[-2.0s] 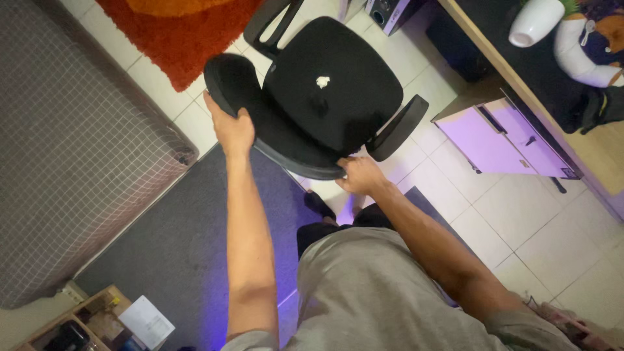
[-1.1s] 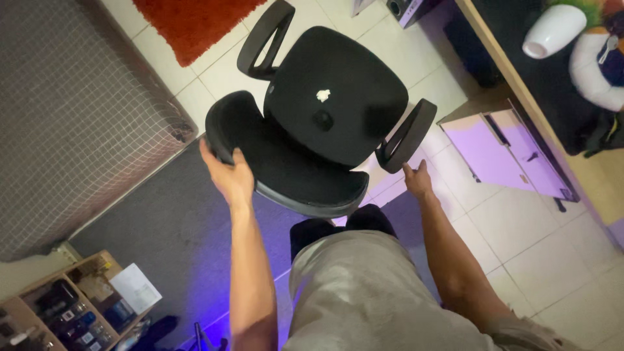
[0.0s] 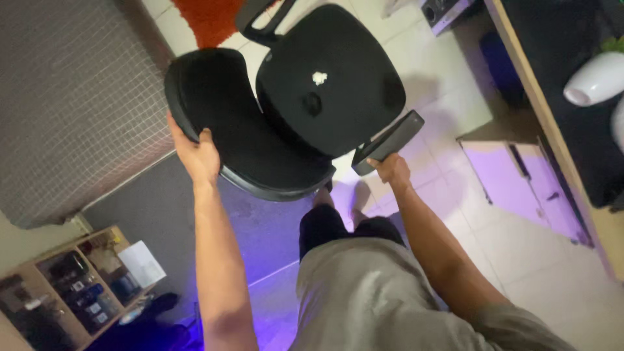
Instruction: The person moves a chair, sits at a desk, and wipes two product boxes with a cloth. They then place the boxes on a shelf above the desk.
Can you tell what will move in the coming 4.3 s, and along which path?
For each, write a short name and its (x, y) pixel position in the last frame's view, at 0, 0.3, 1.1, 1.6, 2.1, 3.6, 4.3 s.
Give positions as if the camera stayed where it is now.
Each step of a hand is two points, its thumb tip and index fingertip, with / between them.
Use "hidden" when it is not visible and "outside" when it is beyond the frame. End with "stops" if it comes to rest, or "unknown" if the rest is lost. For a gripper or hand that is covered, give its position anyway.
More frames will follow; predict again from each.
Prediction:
black office chair: (297, 112) (290, 106) (279, 97) (283, 100) (267, 67) stops
left hand: (205, 129)/(168, 109) (196, 131)/(157, 106) (170, 124)/(131, 98) (172, 116)/(129, 100) (263, 106)/(233, 72) (528, 175)/(554, 138) (578, 109)/(617, 69)
right hand: (367, 159)/(380, 169) (362, 167)/(377, 181) (352, 167)/(370, 181) (371, 176)/(379, 183) (391, 176)/(391, 179) (576, 195)/(565, 187) outside/(623, 132)

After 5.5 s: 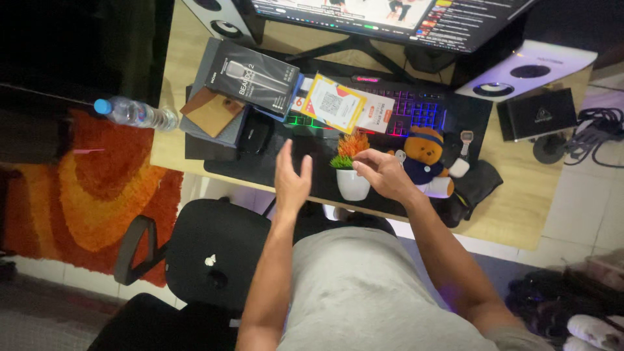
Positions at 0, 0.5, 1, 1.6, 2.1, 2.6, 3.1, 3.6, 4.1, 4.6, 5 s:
black Beardo 2 trimmer box: (253, 78) (256, 83) (256, 83) (275, 78) (344, 97) (385, 118) (401, 129) (393, 121) (392, 120) (397, 133) (380, 133)
dark gray cloth: (474, 190) (474, 190) (474, 190) (474, 190) (488, 180) (490, 180) (495, 193) (503, 163) (430, 141) (444, 110) (413, 80)
left hand: (307, 158)/(288, 140) (265, 105)/(262, 106) (262, 101)/(262, 102) (276, 106)/(274, 101) (332, 125)/(329, 116) (372, 143)/(367, 118) (388, 150)/(385, 120) (371, 142)/(376, 106) (370, 132)/(360, 97) (368, 136)/(363, 102) (364, 133)/(360, 103)
right hand: (357, 166)/(355, 161) (335, 141)/(337, 138) (332, 136)/(335, 134) (427, 144)/(431, 144) (470, 192)/(486, 189) (463, 188)/(492, 184) (500, 194)/(503, 199) (519, 173)/(522, 162) (404, 157)/(459, 127) (426, 124)/(467, 96) (393, 114)/(415, 76)

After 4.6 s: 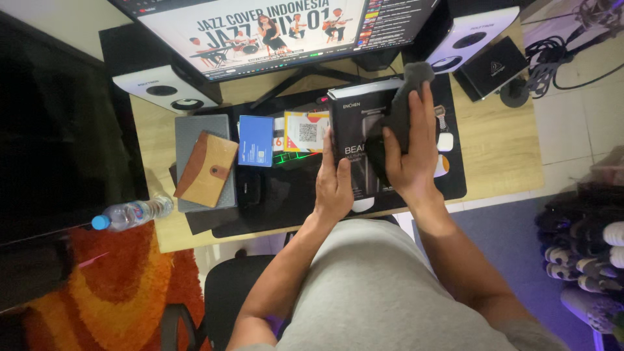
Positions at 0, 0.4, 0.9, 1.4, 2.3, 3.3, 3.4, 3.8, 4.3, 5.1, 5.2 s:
black Beardo 2 trimmer box: (369, 141) (352, 147) (346, 142) (340, 126) (350, 127) (358, 150) (354, 150) (352, 154) (350, 152) (332, 130) (328, 127)
dark gray cloth: (402, 112) (362, 97) (333, 101) (320, 126) (365, 132) (398, 106) (398, 105) (394, 100) (388, 103) (357, 142) (357, 152)
left hand: (344, 159)/(327, 129) (339, 158)/(325, 131) (313, 167)/(317, 126) (300, 153)/(313, 124) (322, 137)/(319, 115) (329, 154)/(333, 133) (324, 152)/(336, 135) (319, 147)/(346, 147) (319, 143)/(346, 145) (304, 136)/(335, 133) (302, 135)/(333, 131)
right hand: (391, 130)/(416, 95) (358, 132)/(363, 96) (335, 147)/(325, 116) (329, 167)/(313, 143) (365, 170)/(355, 139) (401, 126)/(410, 87) (403, 122)/(412, 83) (403, 116)/(407, 78) (398, 121)/(396, 85) (378, 170)/(365, 140) (377, 178)/(363, 151)

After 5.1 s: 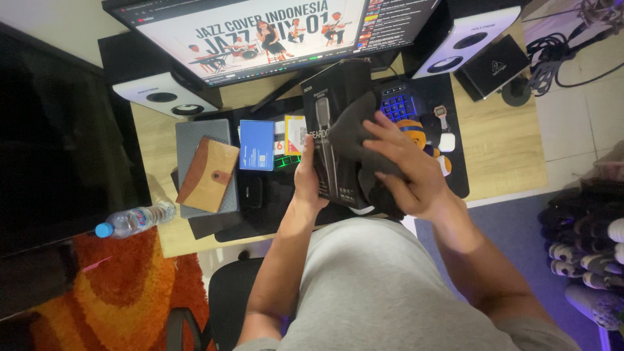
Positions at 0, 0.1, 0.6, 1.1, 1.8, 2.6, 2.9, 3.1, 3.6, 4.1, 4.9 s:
black Beardo 2 trimmer box: (335, 132) (331, 129) (329, 124) (336, 134) (340, 166) (345, 161) (347, 166) (343, 167) (337, 177) (333, 178) (356, 161)
dark gray cloth: (363, 144) (362, 154) (352, 196) (353, 188) (369, 173) (404, 155) (397, 147) (390, 145) (351, 147) (350, 151) (419, 137)
left hand: (308, 138)/(338, 135) (305, 137)/(336, 133) (298, 134)/(332, 127) (304, 143)/(338, 140) (320, 174)/(326, 150) (335, 187)/(302, 141) (346, 193)/(320, 145) (349, 194)/(321, 145) (352, 190)/(324, 144) (348, 188)/(321, 145) (347, 182)/(310, 137)
right hand: (383, 171)/(371, 141) (382, 179)/(368, 152) (384, 222)/(358, 203) (390, 209)/(360, 191) (389, 189)/(383, 175) (422, 159)/(413, 122) (398, 160)/(404, 117) (380, 168)/(393, 120) (356, 172)/(359, 138) (358, 174)/(361, 146) (418, 148)/(434, 114)

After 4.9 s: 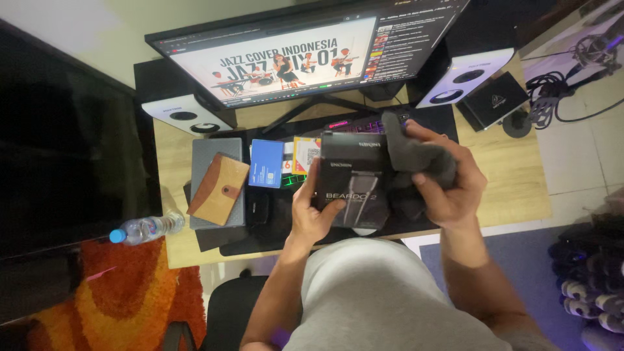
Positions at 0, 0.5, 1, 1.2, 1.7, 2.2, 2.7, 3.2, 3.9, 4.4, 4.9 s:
black Beardo 2 trimmer box: (357, 181) (355, 174) (322, 149) (313, 141) (331, 153) (360, 194) (337, 190) (334, 186) (338, 197) (318, 182) (305, 171)
dark gray cloth: (414, 161) (402, 157) (368, 189) (365, 200) (363, 205) (385, 175) (352, 181) (348, 188) (363, 144) (342, 167) (344, 199)
left hand: (348, 201)/(315, 157) (340, 182)/(333, 154) (302, 162)/(311, 148) (289, 157)/(310, 143) (307, 164)/(336, 157) (334, 182)/(356, 175) (310, 176)/(351, 166) (291, 183)/(341, 166) (304, 194)/(351, 184) (280, 180)/(322, 157) (264, 173)/(301, 148)
right hand: (413, 171)/(428, 141) (404, 172)/(419, 142) (373, 211)/(379, 186) (372, 221)/(375, 201) (374, 226)/(377, 205) (394, 188)/(399, 162) (357, 199)/(362, 171) (348, 206)/(352, 182) (361, 153)/(369, 131) (342, 179)/(346, 156) (348, 214)/(346, 191)

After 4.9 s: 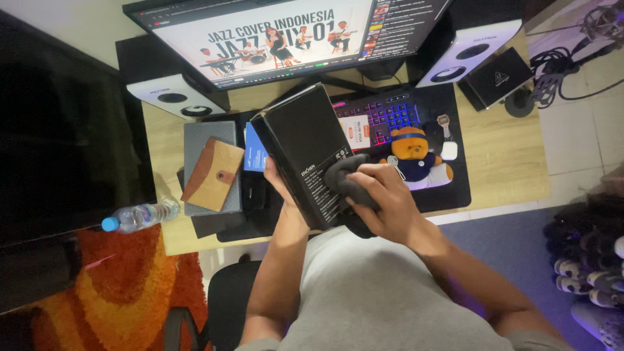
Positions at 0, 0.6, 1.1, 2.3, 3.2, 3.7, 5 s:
black Beardo 2 trimmer box: (307, 156) (313, 162) (340, 184) (327, 159) (335, 172) (351, 186) (362, 181)
dark gray cloth: (349, 183) (345, 186) (350, 133) (349, 195) (367, 141) (356, 125) (422, 185)
left hand: (265, 158)/(303, 132) (272, 162)/(322, 138) (297, 172)/(342, 149) (283, 158)/(329, 138) (291, 168)/(339, 144) (307, 173)/(354, 152) (322, 187)/(363, 154)
right hand: (352, 199)/(351, 175) (347, 199)/(346, 176) (349, 146)/(353, 122) (351, 212)/(350, 187) (365, 154)/(369, 131) (354, 140)/(362, 114) (419, 197)/(425, 175)

